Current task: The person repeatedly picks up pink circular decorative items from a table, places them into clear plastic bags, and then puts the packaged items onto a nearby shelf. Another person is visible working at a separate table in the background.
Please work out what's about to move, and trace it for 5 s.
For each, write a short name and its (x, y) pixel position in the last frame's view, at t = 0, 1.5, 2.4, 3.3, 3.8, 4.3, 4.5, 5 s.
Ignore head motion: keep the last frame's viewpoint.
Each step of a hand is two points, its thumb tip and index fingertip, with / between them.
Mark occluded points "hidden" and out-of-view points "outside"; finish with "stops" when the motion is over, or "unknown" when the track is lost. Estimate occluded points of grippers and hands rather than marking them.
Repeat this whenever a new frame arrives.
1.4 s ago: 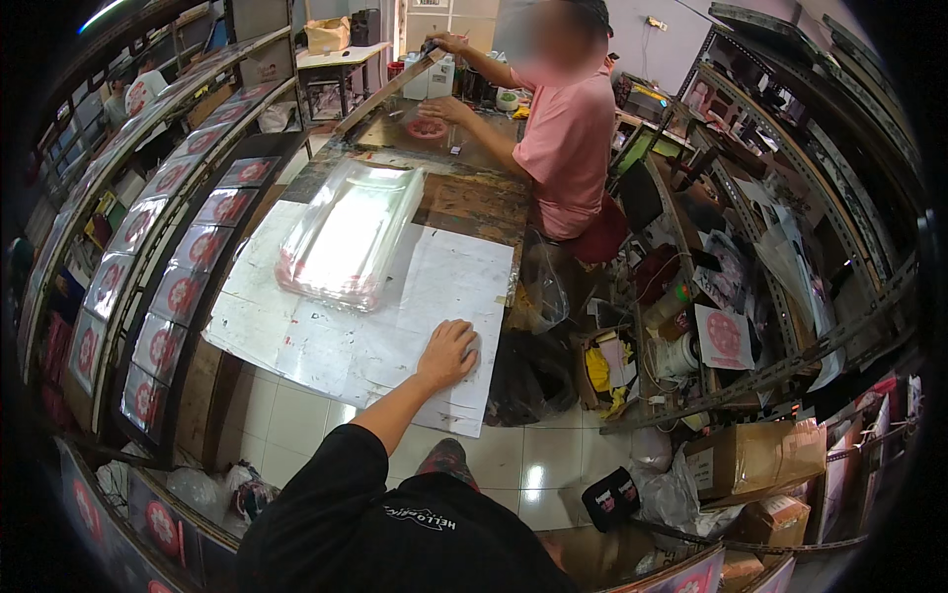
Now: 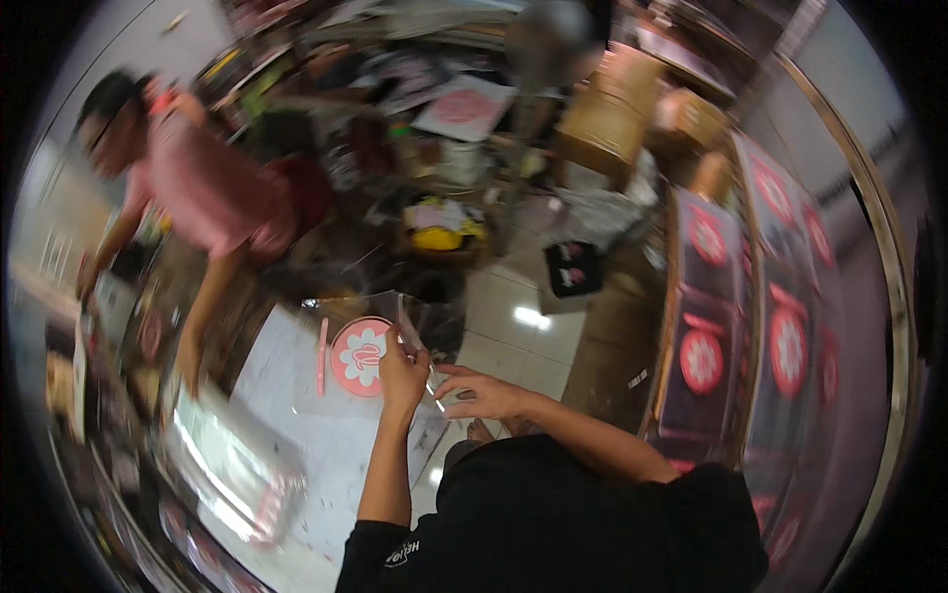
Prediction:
clear plastic bag with pink flower logo: (360, 360) (688, 209) (752, 266) (752, 264) (748, 252) stops
left hand: (423, 351)/(402, 325) (404, 391)/(370, 382) (395, 396)/(363, 388) (396, 391)/(366, 384) (403, 384)/(377, 381) (410, 391)/(391, 379) (389, 430)/(373, 419) (370, 475)/(355, 469)
right hand: (453, 412)/(439, 395) (749, 275)/(758, 259) (767, 337)/(776, 342) (755, 331)/(758, 329) (743, 307)/(746, 303) (553, 325)/(548, 322) (510, 352)/(505, 347) (477, 348)/(474, 344)

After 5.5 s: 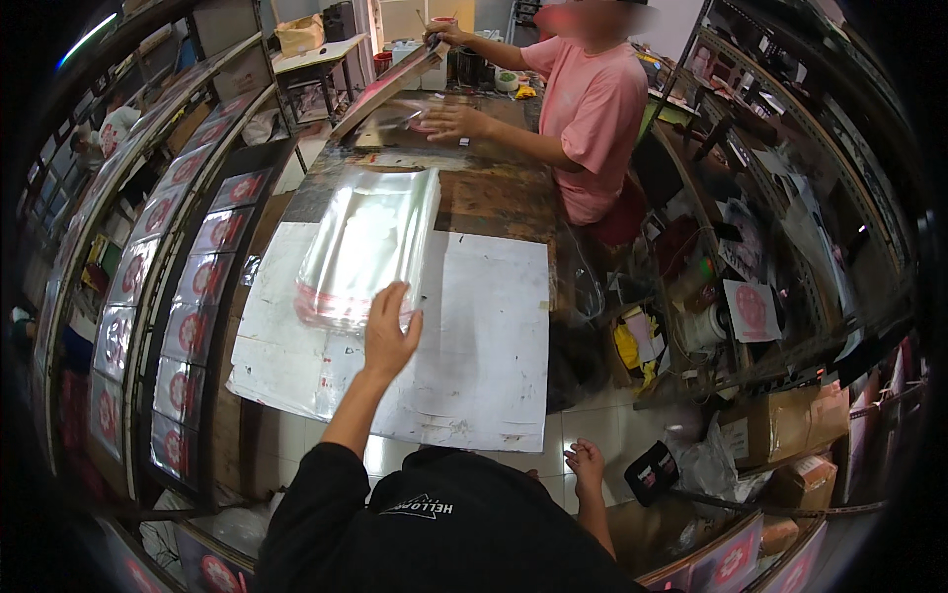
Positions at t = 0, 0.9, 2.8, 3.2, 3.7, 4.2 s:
clear plastic bag with pink flower logo: (422, 123) (489, 279) (725, 565) (723, 564) (723, 565) (732, 560)
left hand: (415, 315)/(404, 286) (501, 349)/(511, 332) (831, 465)/(836, 497) (777, 456)/(754, 493) (585, 459)/(570, 462) (475, 470)/(470, 465)
right hand: (579, 447)/(576, 441) (562, 444)/(565, 422) outside outside outside (678, 590)/(681, 589)

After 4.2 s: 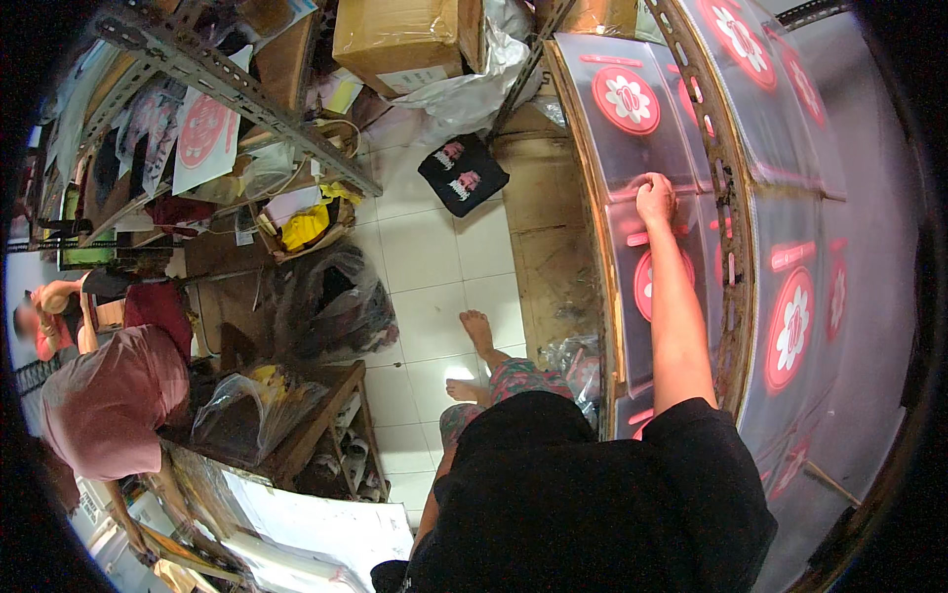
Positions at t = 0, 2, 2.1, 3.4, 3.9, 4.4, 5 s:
clear plastic bag with pink flower logo: (630, 110) (637, 134) stops
left hand: (453, 444)/(450, 438) (462, 496)/(460, 493) (462, 496)/(460, 494) (476, 493)/(478, 487) (459, 532)/(458, 533) (391, 580)/(400, 576) (389, 569)/(392, 570)
right hand: (649, 185)/(648, 175) (521, 442)/(524, 430) (518, 443)/(522, 431) (527, 436)/(528, 425) (515, 433)/(513, 419) (508, 430)/(507, 415) (520, 431)/(523, 422)

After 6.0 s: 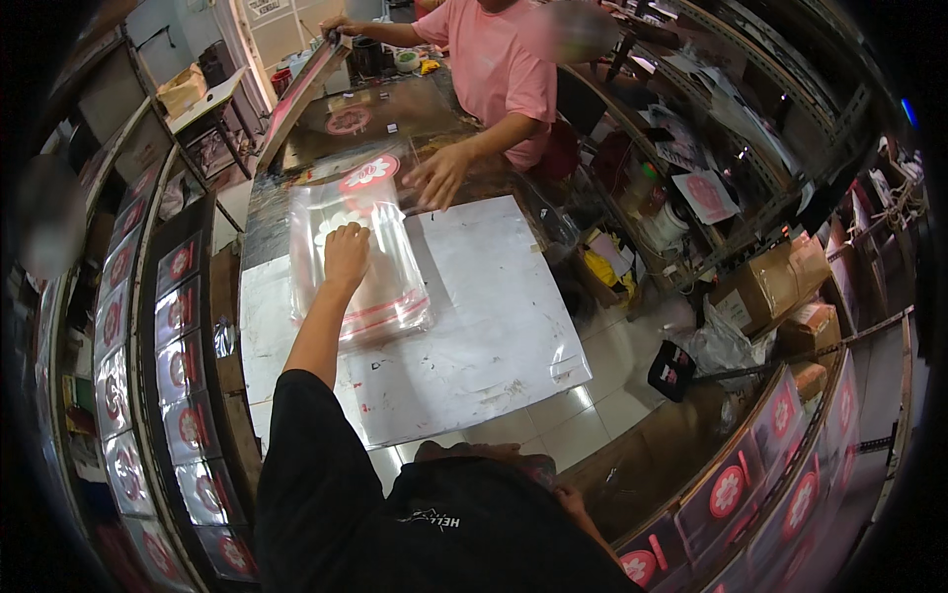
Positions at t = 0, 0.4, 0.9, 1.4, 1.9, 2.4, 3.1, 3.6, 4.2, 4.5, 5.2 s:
clear plastic bag with pink flower logo: (363, 187) (453, 234) (594, 388) (675, 429) (729, 487) (727, 560) (729, 555) (752, 509) (752, 509) hidden hidden
left hand: (363, 242)/(364, 234) (452, 296)/(455, 288) (574, 453)/(585, 443) (526, 380)/(536, 360) (531, 380)/(521, 352) (533, 378)/(524, 346) (525, 376)/(521, 344) (523, 376)/(518, 345) (504, 381)/(512, 351) (525, 390)/(529, 359) (388, 408)/(394, 392)
right hand: (555, 487)/(553, 488) (565, 447)/(567, 440) (602, 414)/(603, 398) (705, 474)/(718, 453) (726, 546)/(739, 543) outside outside (729, 515)/(741, 517) (721, 482)/(732, 483) (714, 458)/(725, 455) (515, 487)/(518, 486)

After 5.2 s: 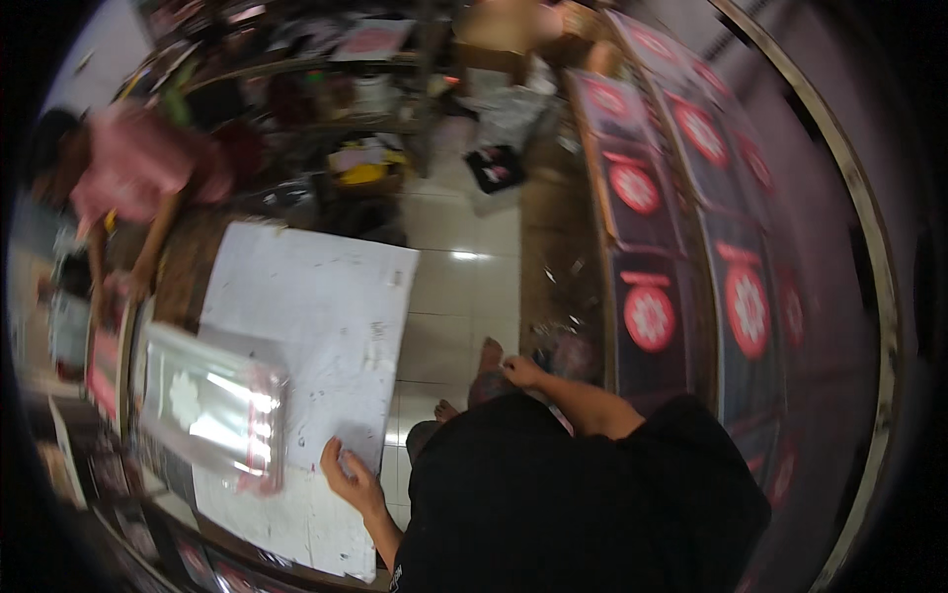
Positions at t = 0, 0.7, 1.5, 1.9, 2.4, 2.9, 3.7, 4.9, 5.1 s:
clear plastic bag with pink flower logo: hidden hidden (92, 391) (92, 391) (228, 361) (418, 295) (611, 184) (598, 178) (619, 187)
left hand: (348, 453)/(337, 440) (351, 447)/(339, 435) (333, 443)/(324, 433) (212, 422)/(173, 420) (295, 379)/(288, 371) (493, 347)/(491, 319) (370, 360)/(360, 351) stops
right hand: (502, 370)/(504, 365) (502, 390)/(507, 384) (494, 370)/(495, 362) (508, 363)/(508, 359) (485, 361)/(480, 355) (499, 305)/(487, 290) (647, 197)/(654, 173) (656, 211)/(650, 202) (662, 244)/(671, 238)

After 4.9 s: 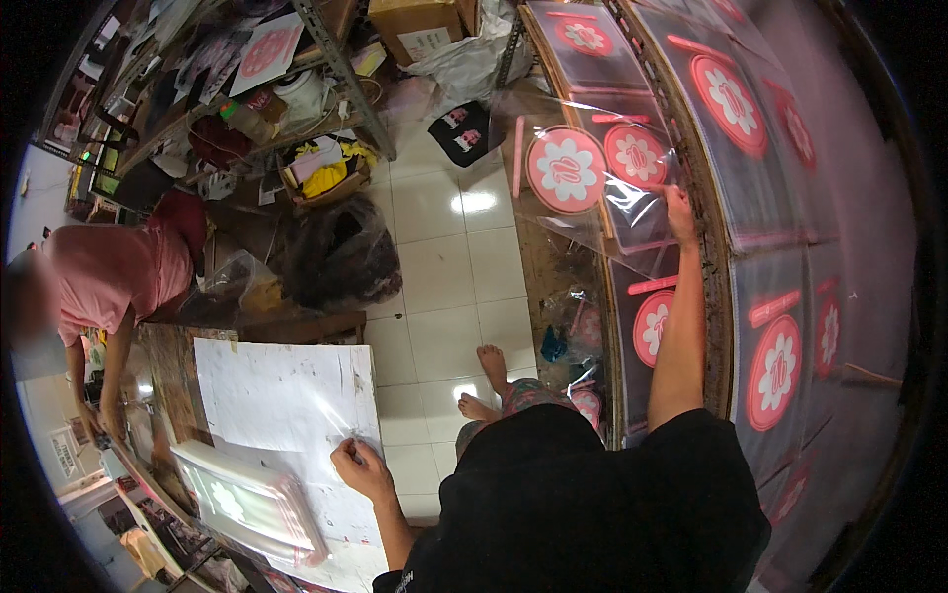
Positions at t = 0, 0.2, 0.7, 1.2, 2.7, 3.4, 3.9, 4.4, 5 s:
clear plastic bag with pink flower logo: (578, 170) (609, 163) (637, 163) (637, 167) (638, 198) (638, 198) (638, 198) (638, 198) hidden
clear plastic bag with pink flower logo: hidden hidden hidden hidden (170, 556) (266, 530) (403, 556) (576, 428) (737, 317)
left hand: (357, 445)/(350, 443) (358, 444)/(351, 443) (356, 444)/(349, 443) (355, 445)/(349, 444) (325, 549)/(310, 545) (320, 515)/(313, 508) (488, 536)/(480, 516) (377, 521)/(360, 509) (377, 514)/(359, 507)
right hand: (660, 189)/(652, 176) (671, 221)/(681, 207) (679, 227)/(683, 223) (675, 226)/(678, 228) (461, 381)/(452, 369) (464, 489)/(452, 469) (492, 473)/(479, 455) (672, 367)/(685, 331) (754, 371)/(770, 365)

